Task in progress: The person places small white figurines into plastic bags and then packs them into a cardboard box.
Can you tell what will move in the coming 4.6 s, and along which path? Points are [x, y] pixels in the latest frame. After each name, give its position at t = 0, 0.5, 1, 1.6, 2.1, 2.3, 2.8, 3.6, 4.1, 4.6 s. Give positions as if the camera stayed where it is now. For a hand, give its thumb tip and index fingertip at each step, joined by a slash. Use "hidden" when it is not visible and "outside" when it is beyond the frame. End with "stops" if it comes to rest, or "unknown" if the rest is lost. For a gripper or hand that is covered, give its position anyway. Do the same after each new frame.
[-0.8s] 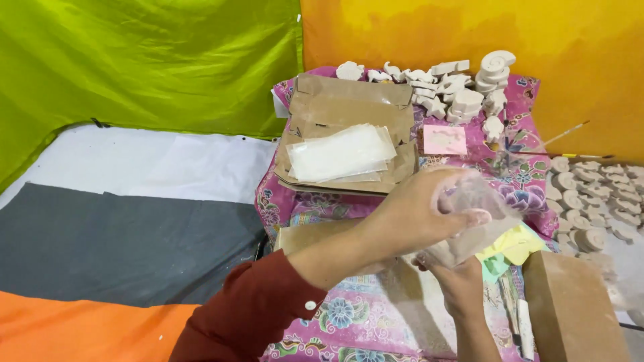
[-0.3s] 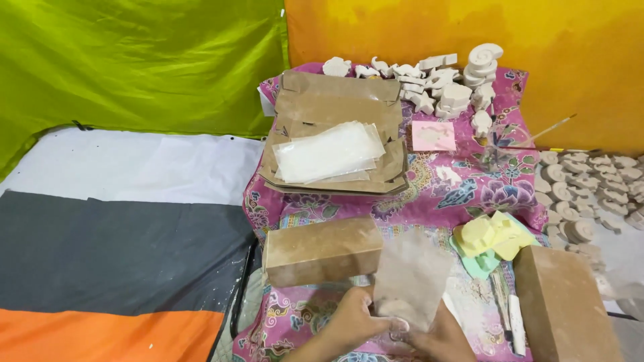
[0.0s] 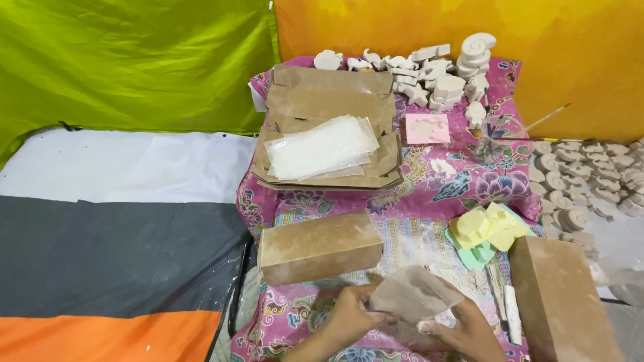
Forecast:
clear plastic bag: [413, 300] [425, 305] [406, 310] [405, 304] [402, 301] [401, 301] [404, 307] [413, 303] [421, 293] [414, 292]
small white figurine: hidden hidden [400, 281] [401, 282] [400, 282] [401, 284] [403, 300] [413, 300] [421, 301] [413, 299]
left hand: [392, 321]/[392, 298] [399, 289]/[412, 278] [386, 351]/[393, 337] [383, 325]/[392, 309] [374, 320]/[382, 307] [378, 328]/[382, 305] [384, 311]/[383, 306] [400, 318]/[408, 298] [407, 305]/[401, 296] [392, 301]/[382, 265]
right hand: [420, 328]/[423, 278] [429, 312]/[423, 280] outside/[408, 354] [425, 341]/[417, 326] [422, 343]/[416, 323] [416, 346]/[419, 325] [426, 333]/[424, 319] [423, 307]/[420, 295] [456, 301]/[457, 276] [427, 303]/[417, 301]

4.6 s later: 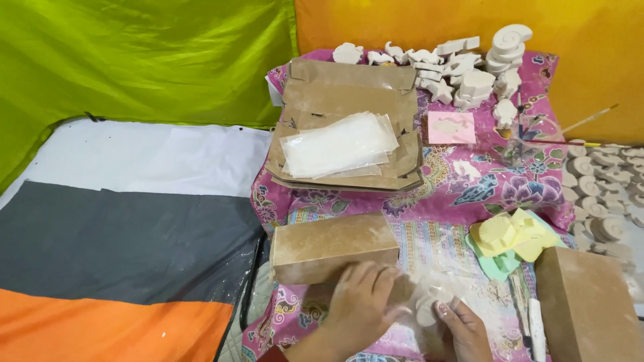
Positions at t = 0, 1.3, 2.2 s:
clear plastic bag: [428, 300] [362, 252] [367, 250]
small white figurine: [427, 308] hidden [367, 249]
left hand: [405, 311]/[396, 273] [320, 210]/[313, 194] [319, 207]/[315, 194]
right hand: [441, 311]/[430, 308] [368, 247]/[375, 245] [586, 145]/[585, 148]

